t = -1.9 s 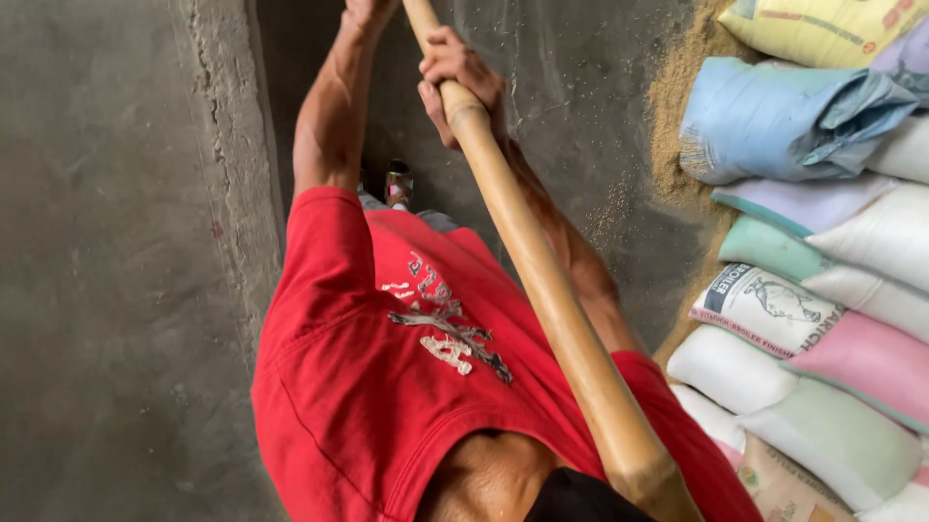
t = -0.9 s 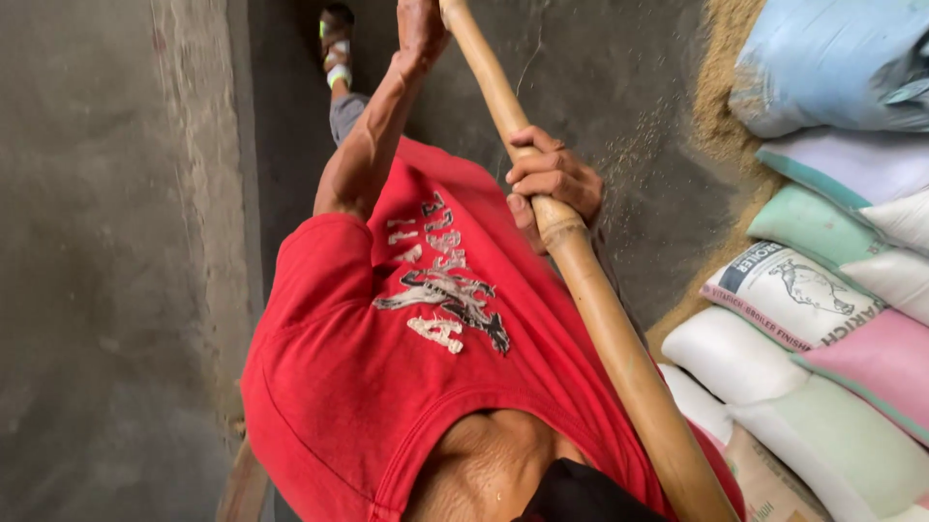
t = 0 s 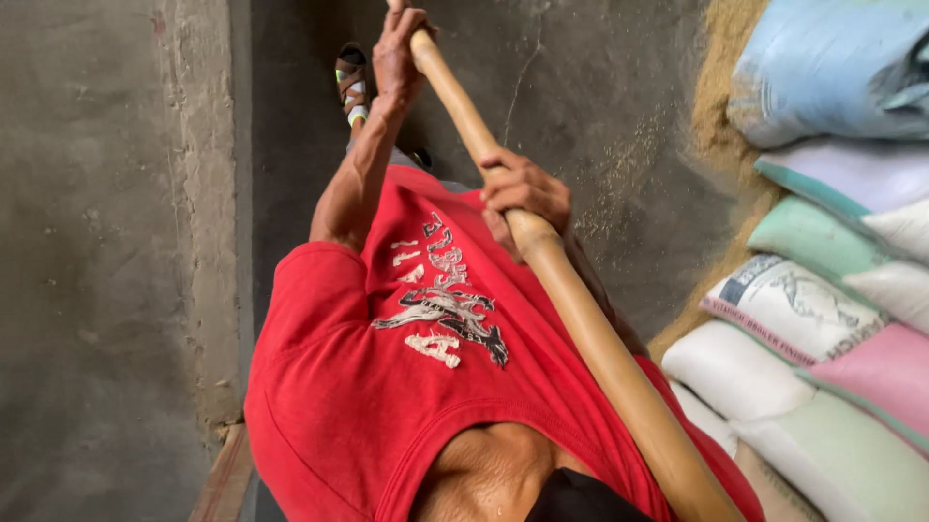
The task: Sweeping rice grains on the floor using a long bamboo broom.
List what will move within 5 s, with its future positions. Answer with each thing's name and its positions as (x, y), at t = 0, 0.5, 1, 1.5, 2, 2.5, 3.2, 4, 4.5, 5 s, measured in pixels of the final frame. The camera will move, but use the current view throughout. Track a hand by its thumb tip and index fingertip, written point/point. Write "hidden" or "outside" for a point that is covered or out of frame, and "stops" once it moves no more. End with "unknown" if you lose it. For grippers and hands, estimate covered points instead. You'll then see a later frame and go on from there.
long bamboo broom: (537, 244) (492, 220) (516, 242) (531, 255) (562, 310) (561, 219) (452, 66) (447, 103) (496, 157) (499, 170)
left hand: (432, 30)/(423, 18) (420, 46)/(419, 25) (488, 65)/(494, 49) (519, 82)/(535, 74) (579, 125)/(585, 114) unknown
right hand: (485, 200)/(493, 198) (452, 169)/(459, 168) (505, 183)/(510, 183) (539, 195)/(543, 198) (588, 249)/(597, 251) (532, 165)/(541, 162) outside outside (518, 14)/(527, 16) (546, 31)/(551, 34)

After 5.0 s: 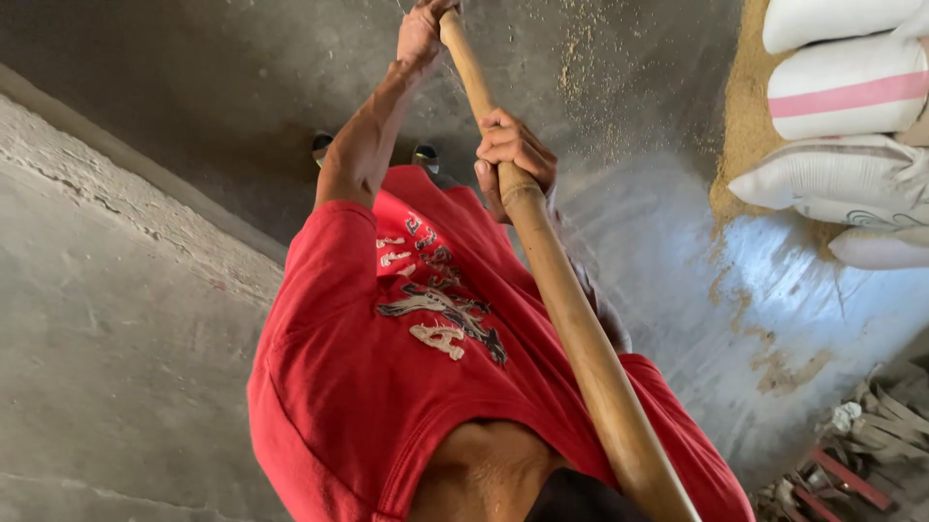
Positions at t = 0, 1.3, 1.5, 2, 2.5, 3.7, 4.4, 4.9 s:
long bamboo broom: (523, 197) (371, 199) (360, 173) (445, 129) (498, 130) (349, 111) (373, 166) (321, 103)
left hand: (453, 25)/(456, 9) (194, 107)/(181, 107) (200, 65)/(191, 62) outside outside (154, 48)/(140, 46) (152, 83)/(135, 74) (155, 10)/(134, 2)
right hand: (481, 155)/(487, 155) (276, 241)/(281, 241) (270, 208)/(274, 208) (357, 101)/(361, 99) (411, 98)/(417, 94) (202, 152)/(199, 144) (224, 199)/(224, 193) (165, 116)/(163, 110)

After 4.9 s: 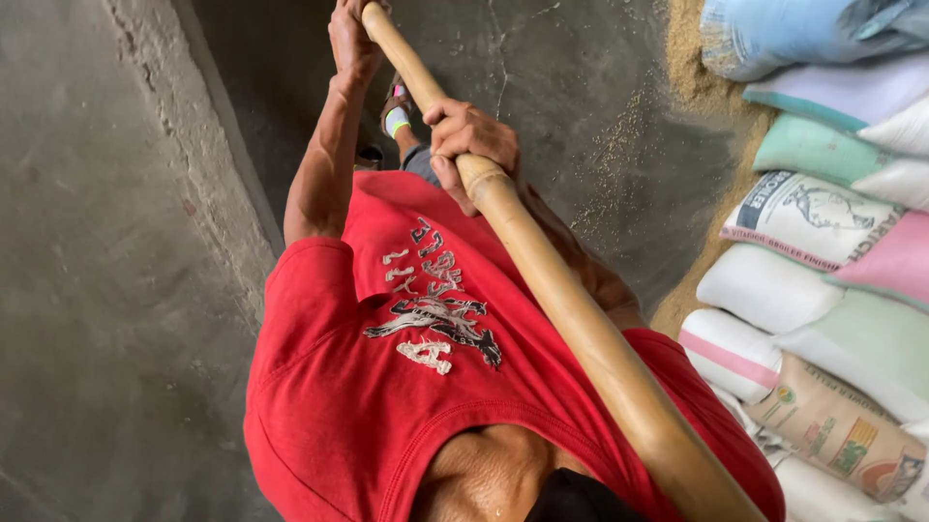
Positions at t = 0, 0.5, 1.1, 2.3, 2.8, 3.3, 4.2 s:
long bamboo broom: (486, 181) (601, 142) (663, 224) (503, 61) outside outside outside
right hand: (436, 153)/(445, 153) (572, 90)/(579, 90) (712, 122)/(719, 126) outside outside outside outside

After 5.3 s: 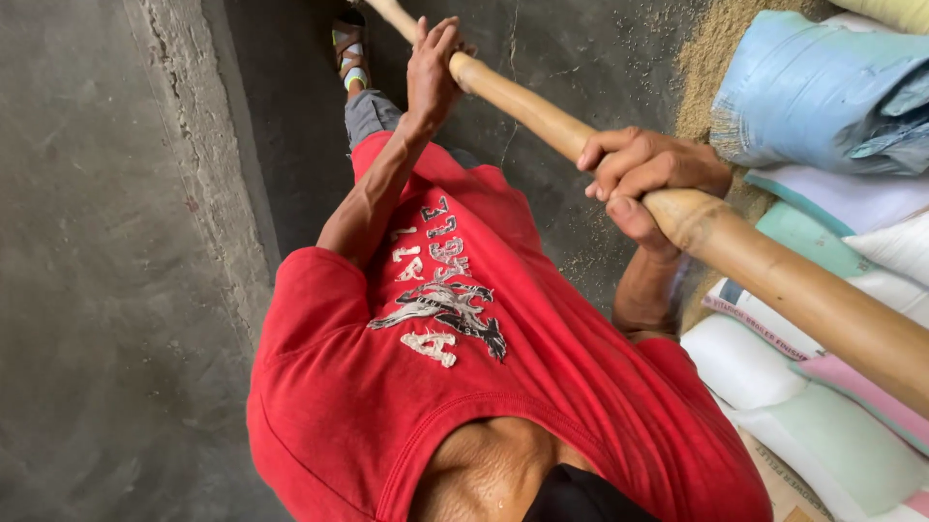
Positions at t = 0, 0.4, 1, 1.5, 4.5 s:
long bamboo broom: (639, 181) (658, 209) (637, 176) (652, 243) (576, 239)
left hand: (470, 52)/(459, 39) (510, 26)/(500, 12) (447, 17)/(434, 7) (478, 39)/(467, 28) outside
right hand: (611, 206)/(618, 205) (637, 233)/(644, 226) (565, 176)/(574, 173) (615, 261)/(619, 250) (526, 218)/(534, 218)

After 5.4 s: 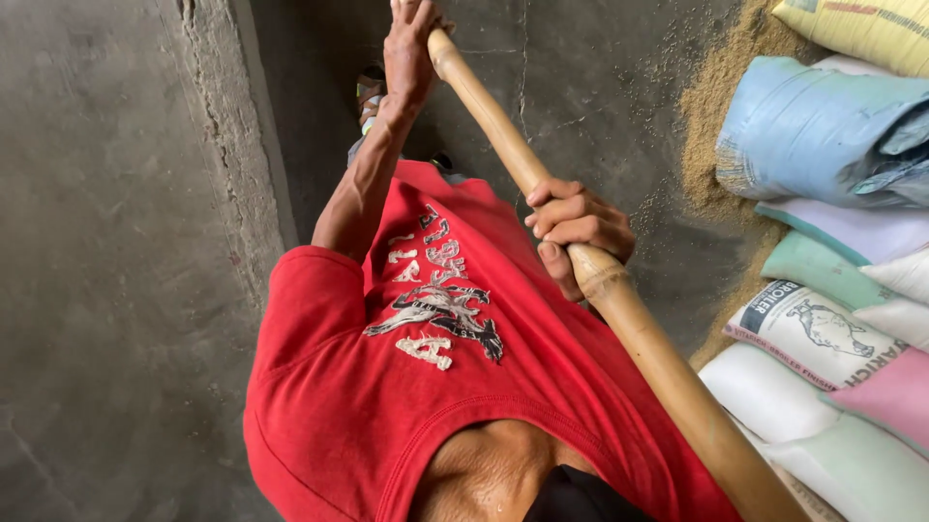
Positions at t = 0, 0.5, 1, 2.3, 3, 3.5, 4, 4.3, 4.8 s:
long bamboo broom: (599, 276) (502, 175) (499, 168) (512, 206) (443, 84) (499, 78) (557, 119) (584, 105) outside
left hand: (445, 24)/(435, 3) (386, 8)/(373, 0) outside outside outside outside outside outside outside
right hand: (544, 237)/(553, 238) (453, 110)/(464, 109) (465, 38)/(474, 40) (492, 50)/(501, 58) outside outside outside outside outside

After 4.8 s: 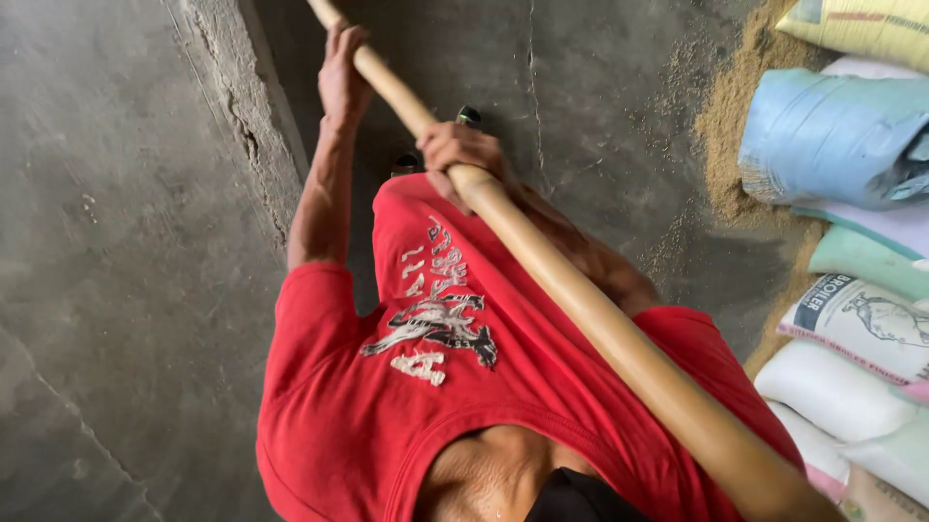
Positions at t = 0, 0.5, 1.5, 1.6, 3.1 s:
long bamboo broom: (479, 190) (499, 155) (665, 204) (707, 201) (531, 83)
left hand: (377, 51)/(364, 34) (431, 9)/outside (659, 74)/(672, 66) (675, 57)/(690, 42) (303, 17)/(292, 17)
right hand: (430, 163)/(444, 166) (469, 104)/(477, 107) (728, 112)/(735, 118) (753, 109)/(759, 112) (480, 111)/(488, 101)

